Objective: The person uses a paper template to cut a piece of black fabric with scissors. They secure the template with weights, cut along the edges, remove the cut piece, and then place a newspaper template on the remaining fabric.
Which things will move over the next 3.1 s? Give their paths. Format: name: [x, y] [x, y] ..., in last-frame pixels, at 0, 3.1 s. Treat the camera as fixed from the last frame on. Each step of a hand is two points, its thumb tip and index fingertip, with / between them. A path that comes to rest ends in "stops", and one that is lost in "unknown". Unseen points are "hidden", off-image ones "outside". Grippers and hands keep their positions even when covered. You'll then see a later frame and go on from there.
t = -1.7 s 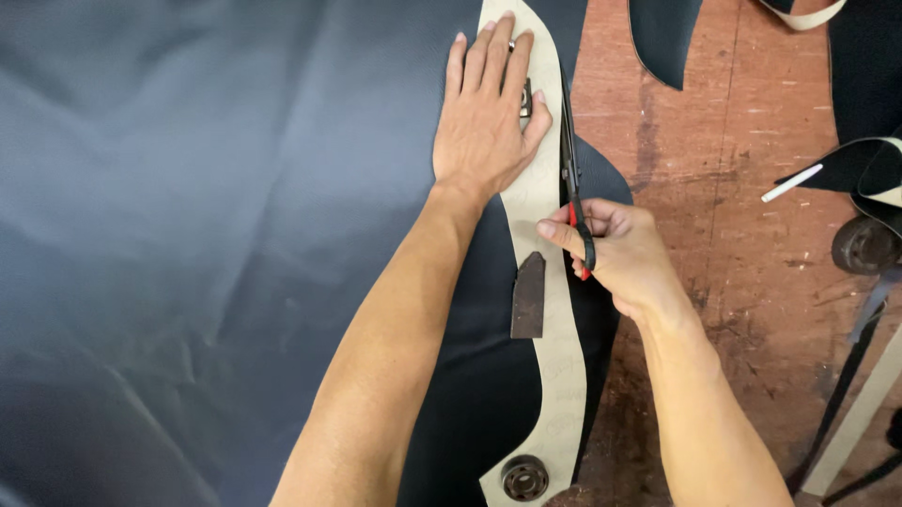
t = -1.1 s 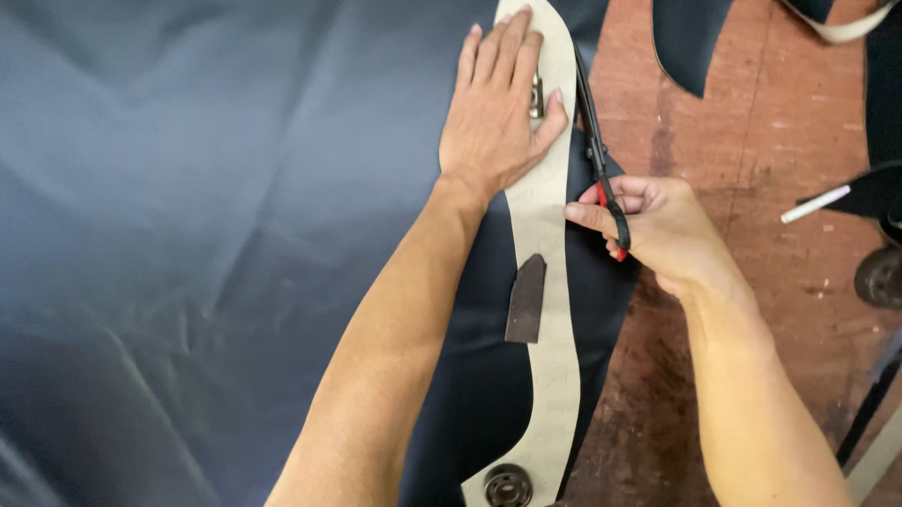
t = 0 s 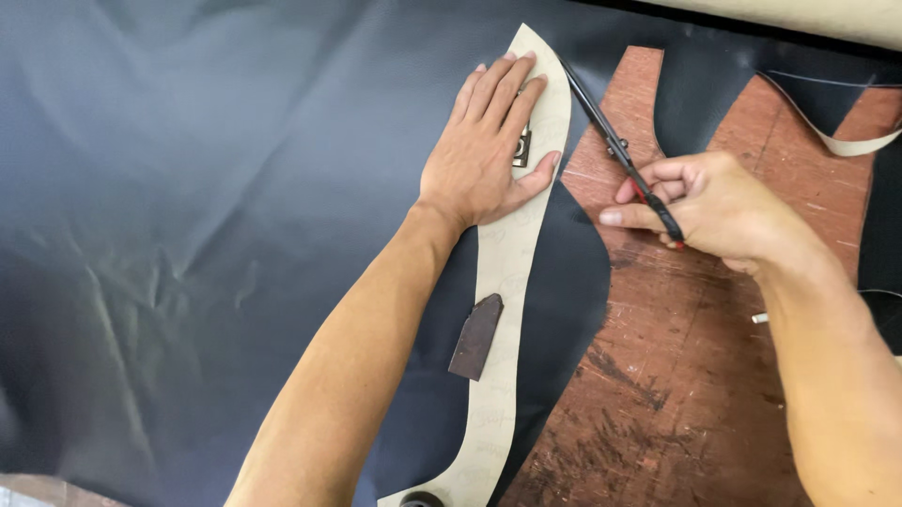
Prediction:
scissors with red and black handles: [623, 155] outside
right hand: [609, 220]/[619, 205] outside

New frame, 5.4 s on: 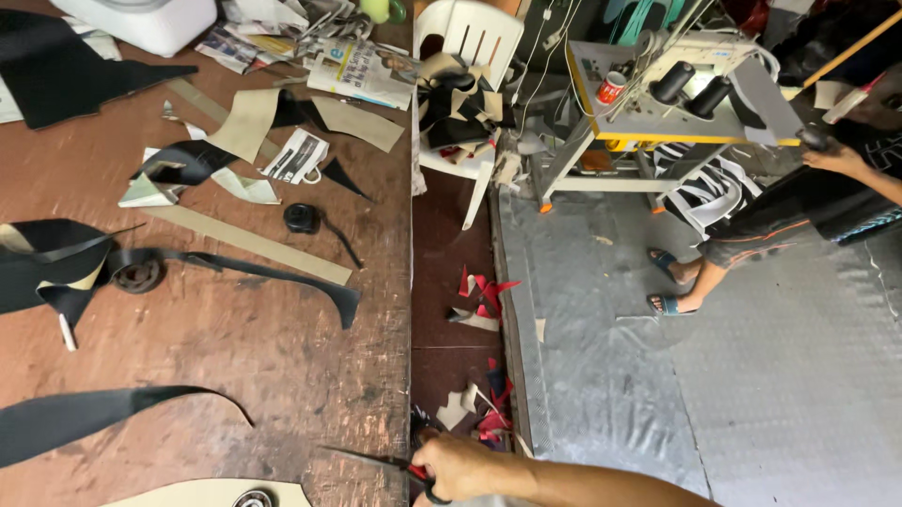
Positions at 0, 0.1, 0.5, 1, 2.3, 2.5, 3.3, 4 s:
scissors with red and black handles: [395, 463] [378, 493] [416, 449] [368, 443] outside outside outside outside
flat dark metal plate weight: hidden hidden [117, 459] outside outside stops
round metal ball bearing: [254, 500] [254, 500] [254, 500] [254, 500] [291, 503] [286, 499] [320, 495] [320, 495]
right hand: outside/[431, 484] outside/[414, 499] [422, 493]/[424, 466] [390, 482]/[401, 455] outside outside outside outside

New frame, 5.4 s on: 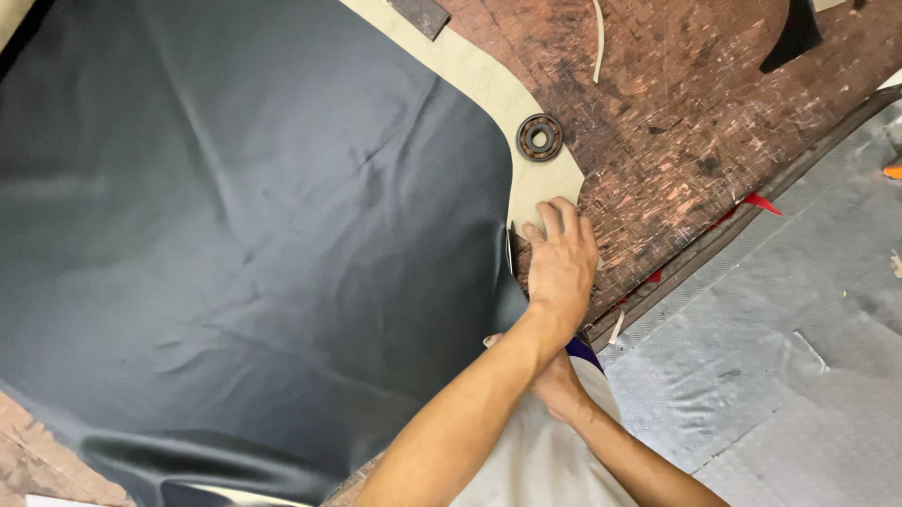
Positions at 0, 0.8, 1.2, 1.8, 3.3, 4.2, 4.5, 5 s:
scissors with red and black handles: [512, 261] [504, 278] [510, 264] [523, 231] [542, 167] [548, 136] [544, 120] [531, 95]
left hand: [574, 255]/[565, 217] [579, 244]/[566, 209] [584, 240]/[572, 205] [592, 228]/[577, 195] [593, 100]/[566, 68] [580, 69]/[547, 48] [581, 68]/[547, 50] [583, 55]/[554, 38]
right hand: [505, 348]/[507, 339] [482, 324]/[488, 319] [483, 306]/[490, 303] [505, 278]/[508, 275] [553, 223]/[559, 225] [579, 188]/[577, 181] [577, 175]/[579, 165] [571, 153]/[574, 138]

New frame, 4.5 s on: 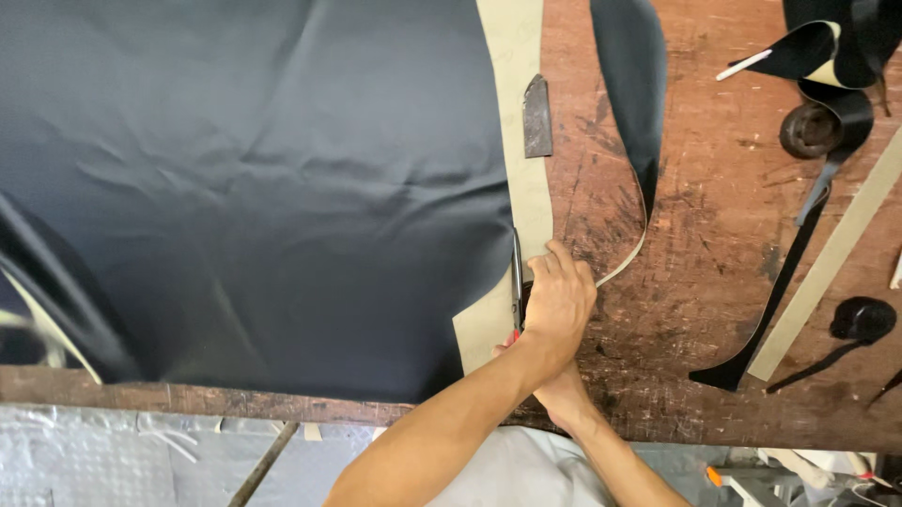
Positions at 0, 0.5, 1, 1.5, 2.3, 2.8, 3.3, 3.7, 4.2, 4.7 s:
scissors with red and black handles: [517, 293] [526, 272] [523, 261] [521, 247] [532, 219] [526, 190] [529, 161] [523, 142] [515, 121] [507, 86]
left hand: [569, 294]/[563, 260] [577, 291]/[573, 260] [580, 290]/[581, 255] [573, 191]/[559, 137] [570, 174]/[556, 120] [578, 161]/[563, 111] [577, 78]/[553, 48] [575, 73]/[552, 47] [577, 66]/[554, 46] outside
right hand: [499, 352]/[507, 344] [510, 337]/[522, 326] [510, 326]/[520, 316] [525, 317]/[526, 318] [529, 273]/[536, 259] [520, 254]/[523, 240] [530, 244]/[530, 232] [524, 212]/[527, 191] [511, 182]/[519, 170] [517, 162]/[519, 146]

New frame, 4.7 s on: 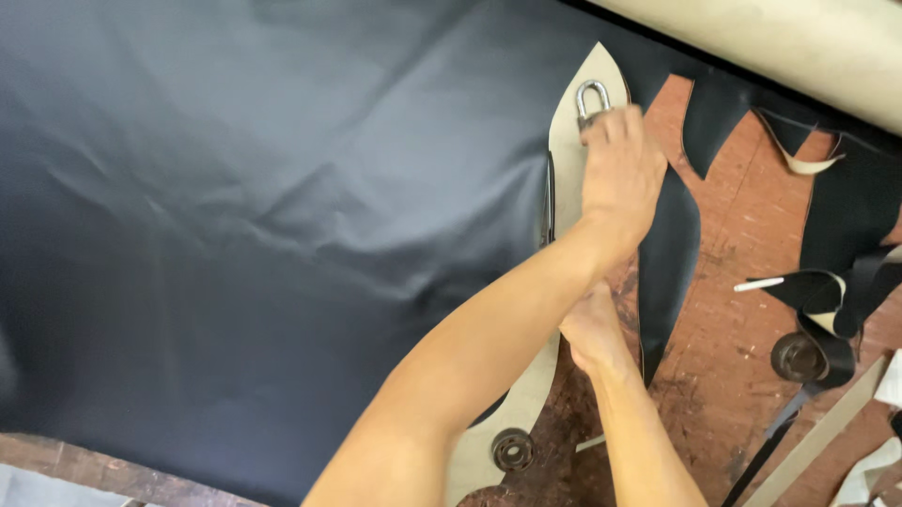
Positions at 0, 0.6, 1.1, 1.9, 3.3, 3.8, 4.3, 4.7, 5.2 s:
scissors with red and black handles: [548, 223] [551, 183] [558, 171] [552, 148] [470, 424] [493, 458] [681, 455] [655, 482] [655, 482]
long curved beige template: [567, 211] [567, 211] [567, 211] [567, 211] [567, 211] [567, 211] [574, 367] [562, 340] [502, 319]
metal padlock: [593, 107] [593, 107] [593, 107] [616, 123] hidden [662, 379] [723, 455] stops
round metal ball bearing: [513, 451] [513, 451] [513, 451] [513, 451] [513, 451] [540, 466] [710, 501] stops
white marking chalk stick: [758, 284] [758, 284] [758, 284] [758, 284] [758, 284] [758, 284] [758, 284] [758, 284] [723, 318]
left hand: [635, 172]/[626, 139] [631, 154]/[628, 103] [614, 157]/[635, 114] [613, 162]/[646, 111] [657, 168]/[671, 113] [636, 432]/[650, 379] [465, 472]/[470, 432] [441, 441]/[441, 432] [359, 388]/[355, 390]
right hand: [534, 293]/[539, 279] [529, 239]/[538, 244] [529, 223]/[535, 226] [518, 189]/[521, 185] [464, 411]/[470, 393] [467, 436]/[482, 434] [616, 462]/[681, 451] [754, 302]/[748, 311] [692, 310]/[695, 318]

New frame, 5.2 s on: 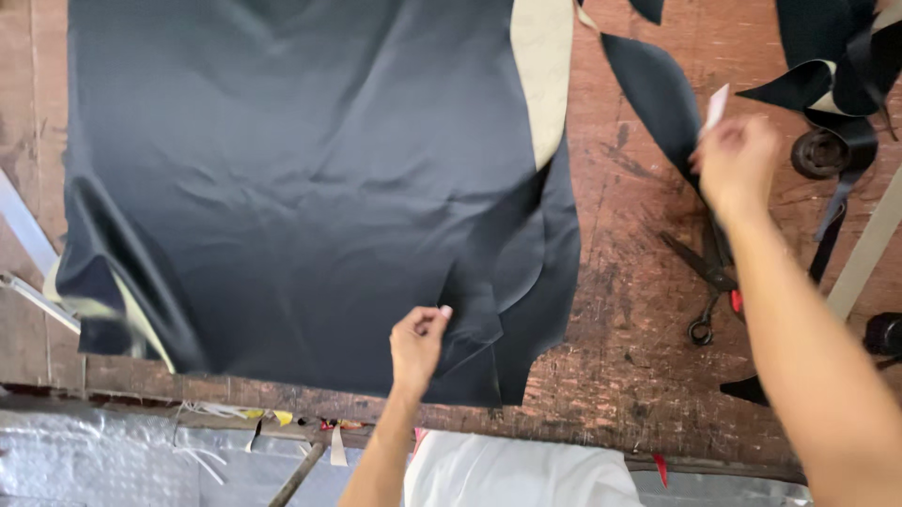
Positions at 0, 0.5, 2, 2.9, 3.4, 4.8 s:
long curved beige template: [528, 190] [514, 203] [526, 193] [543, 182] [644, 449] hidden
long curved black fabric piece: [558, 253] [558, 253] [558, 253] [499, 327] [651, 505] hidden
white marking chalk stick: [715, 110] [532, 380] [599, 317] [541, 306] [710, 487] outside
left hand: [448, 307]/[446, 313] [511, 386]/[517, 326] [526, 373]/[520, 317] [519, 247]/[511, 240] outside/[648, 491] [590, 396]/[603, 367]
right hand: [707, 137]/[713, 142] [542, 374]/[540, 359] [604, 314]/[599, 297] [519, 313]/[523, 297] [657, 498]/[654, 453] [777, 494]/[774, 488]

